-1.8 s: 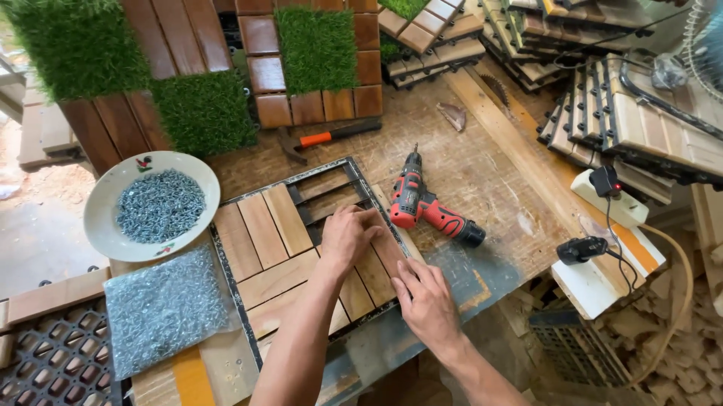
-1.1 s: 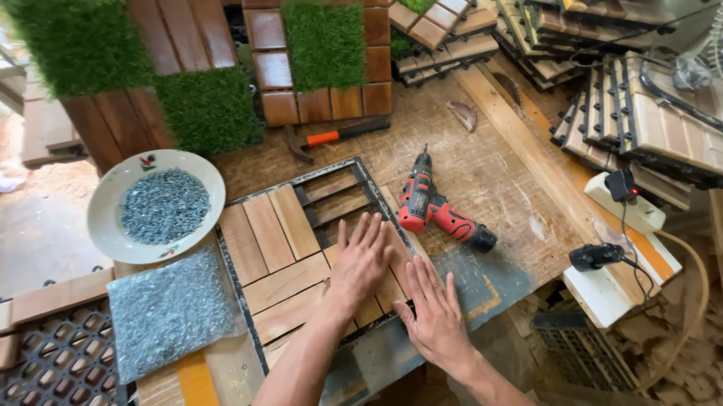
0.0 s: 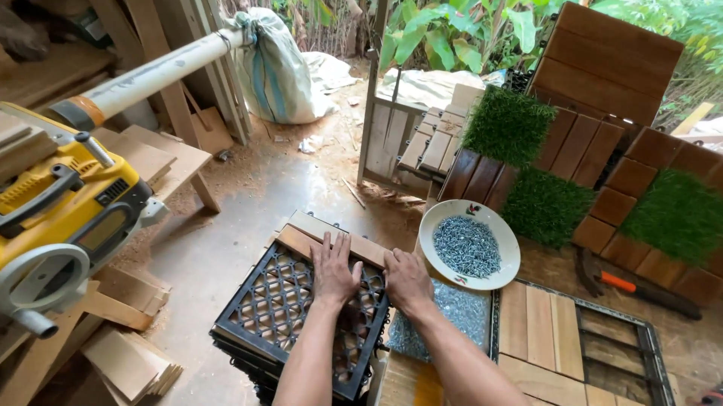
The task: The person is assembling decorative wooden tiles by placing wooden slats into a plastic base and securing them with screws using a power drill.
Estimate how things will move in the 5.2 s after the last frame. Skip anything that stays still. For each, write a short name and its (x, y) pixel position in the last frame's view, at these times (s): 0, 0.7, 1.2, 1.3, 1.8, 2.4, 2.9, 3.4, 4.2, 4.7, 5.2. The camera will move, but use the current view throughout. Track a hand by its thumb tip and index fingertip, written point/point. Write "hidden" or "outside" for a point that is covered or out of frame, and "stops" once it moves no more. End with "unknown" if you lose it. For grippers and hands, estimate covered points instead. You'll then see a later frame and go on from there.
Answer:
light brown wooden slat: (371, 251) (391, 268) (620, 356) (622, 366) (614, 371) stops
orange-brown wooden slat: (298, 241) (298, 241) (298, 241) (298, 241) (298, 241) (298, 241) (298, 241) (305, 238) (431, 280) (606, 342) (601, 340)
left hand: (363, 265)/(350, 237) (377, 271)/(370, 246) (601, 343)/(589, 320) (606, 356)/(590, 336) (607, 375)/(600, 353) outside/(577, 389) (309, 260)/(293, 244) (304, 250)/(282, 227) (408, 280)/(404, 263) (589, 329)/(586, 312) (601, 356)/(591, 326)
right hand: (385, 273)/(387, 257) (412, 287)/(411, 269) (640, 384)/(661, 352) (648, 390)/(659, 356) (614, 400)/(615, 372) (581, 396)/(606, 366) (355, 291)/(359, 270) (314, 267)/(324, 251) (473, 272)/(464, 278) (639, 351)/(636, 334) (600, 346)/(615, 344)

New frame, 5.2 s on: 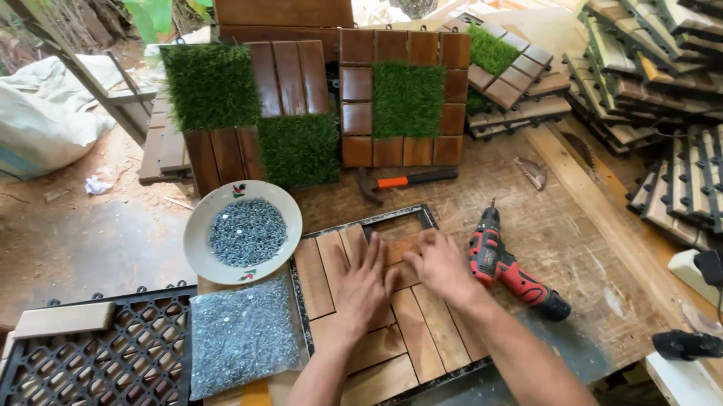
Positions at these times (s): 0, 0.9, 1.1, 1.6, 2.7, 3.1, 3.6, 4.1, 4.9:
pale wooden slat: (63, 319) (63, 319) (59, 316) (75, 339) (389, 216) (393, 223) stops
black plastic grid base: (99, 359) (99, 359) (99, 359) (99, 359) (99, 359) (99, 359) (99, 359) (99, 359) outside
left hand: (397, 268)/(385, 244) (73, 337)/(29, 328) (89, 339)/(31, 317) (62, 340)/(37, 330) (366, 226)/(353, 208) (375, 225)/(367, 221) (383, 249)/(373, 226) outside outside
right hand: (403, 253)/(417, 240) (107, 364)/(97, 325) (92, 365)/(72, 325) (99, 360)/(90, 321) (411, 207)/(416, 189) (414, 212)/(409, 201) (393, 224)/(404, 214) outside/(216, 387) outside

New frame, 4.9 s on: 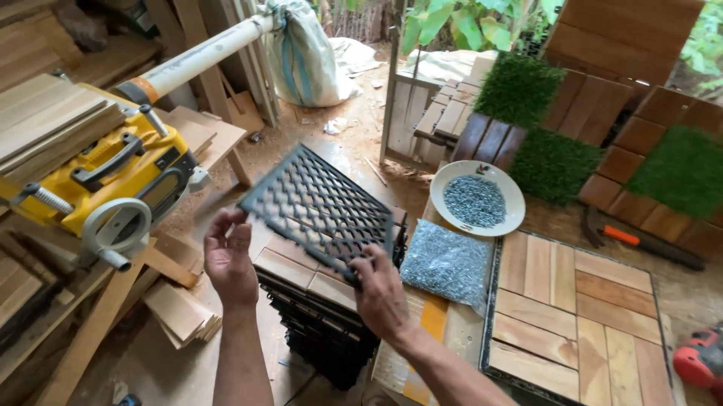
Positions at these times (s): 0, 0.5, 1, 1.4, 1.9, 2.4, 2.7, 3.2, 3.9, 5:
black plastic grid base: (322, 211) (522, 246) (589, 318) (575, 307) (562, 328) (567, 329) (569, 327) (563, 324) (565, 314) (554, 348)
left hand: (242, 228)/(226, 214) (411, 266)/(410, 241) (510, 325)/(492, 293) (509, 320)/(497, 289) (496, 331)/(480, 310) (494, 332)/(484, 311) (495, 325)/(486, 313) (494, 327)/(484, 319) (505, 337)/(479, 315) outside/(581, 388)
right hand: (354, 273)/(354, 268) (611, 330)/(591, 312) outside/(712, 385) (684, 375)/(689, 361) (659, 391)/(672, 376) (656, 384)/(665, 368) (661, 383)/(668, 364) (663, 383)/(674, 366) (668, 383)/(672, 380) (567, 270)/(557, 256)

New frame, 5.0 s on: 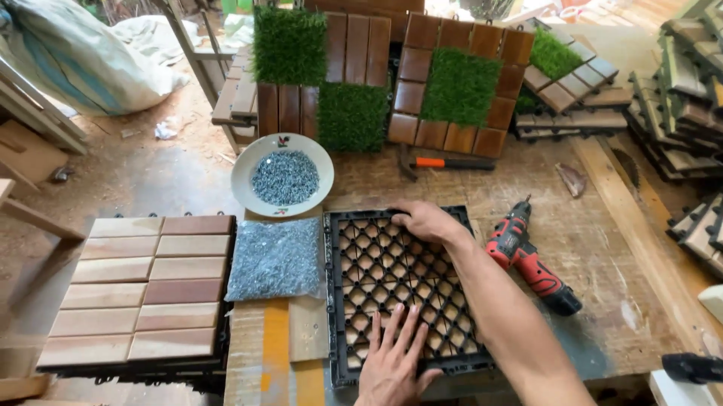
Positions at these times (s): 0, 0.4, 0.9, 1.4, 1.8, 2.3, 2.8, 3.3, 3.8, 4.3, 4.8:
left hand: (444, 373)/(426, 322) (377, 375)/(361, 334) (364, 366)/(357, 332) (387, 338)/(366, 296) (387, 299)/(369, 261) (406, 269)/(374, 224) (409, 261)/(376, 227) (397, 215)/(379, 219) (392, 213)/(382, 215) (403, 342)/(366, 262) (406, 340)/(363, 263)
right hand: (394, 217)/(387, 206) (487, 298)/(489, 278) (500, 333)/(501, 331) (501, 334)/(502, 331) (501, 335)/(503, 312) (505, 326)/(510, 306) (459, 209)/(458, 207) (457, 215)/(460, 210) (431, 366)/(440, 292) (433, 361)/(438, 294) (346, 238)/(349, 210)

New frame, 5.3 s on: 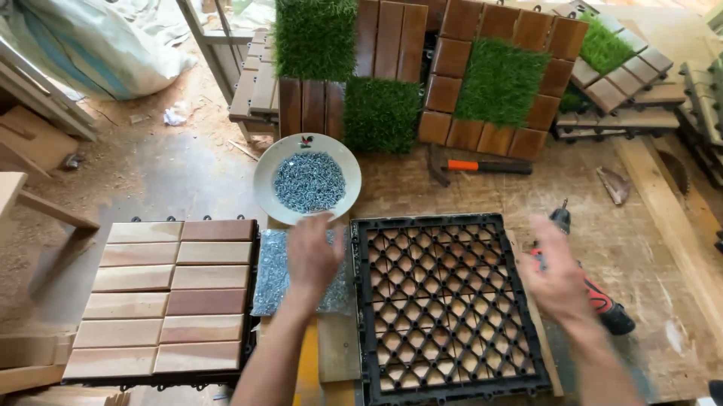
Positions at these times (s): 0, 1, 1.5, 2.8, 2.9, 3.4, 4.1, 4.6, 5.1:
red and black cordless drill: (571, 271) (684, 314) (547, 404) outside outside (545, 403) outside outside (549, 389)
small silver screw: hidden (310, 176) (406, 331) (464, 379) (464, 383) (457, 383) hidden hidden hidden
left hand: (342, 224)/(334, 215) (315, 176)/(316, 172) (391, 332)/(400, 326) outside/(435, 304) outside/(434, 303) outside/(433, 303) outside/(430, 307) outside/(430, 309) (319, 194)/(307, 186)
right hand: (527, 256)/(532, 217) (637, 336)/(648, 299) outside outside/(539, 371) outside/(535, 375) outside/(506, 373) outside/(494, 379) outside/(487, 379) outside/(507, 350)

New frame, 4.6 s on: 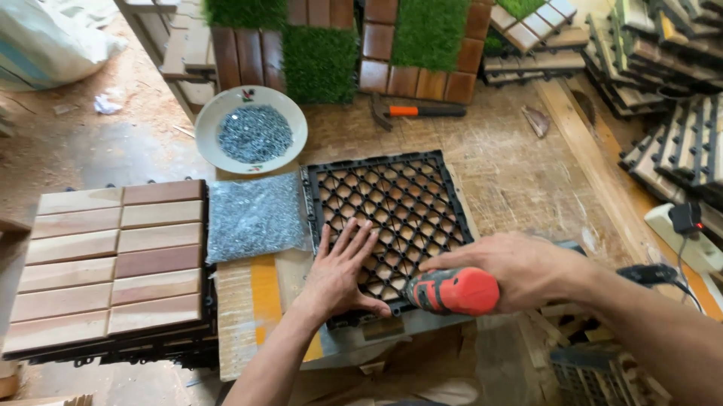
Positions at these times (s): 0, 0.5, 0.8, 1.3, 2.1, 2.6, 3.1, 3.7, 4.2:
red and black cordless drill: (455, 291) (470, 263) (492, 244) (439, 268) (453, 284) (470, 274) (428, 289) (406, 282) (388, 314)
small silver screw: hidden hidden (254, 143) (324, 234) (339, 265) (340, 259) (335, 308) hidden hidden
left hand: (393, 318)/(377, 234) (264, 145)/(251, 140) (257, 141)/(254, 140) (312, 236)/(324, 232) (329, 261)/(342, 260) (320, 265)/(323, 243) (353, 324)/(338, 250) stops
right hand: (484, 299)/(422, 270) (505, 273)/(438, 243) (488, 271)/(474, 250) (416, 293)/(421, 277) (442, 312)/(427, 252) (459, 308)/(443, 244) (447, 314)/(399, 277) (426, 304)/(377, 266) (402, 307)/(357, 285)

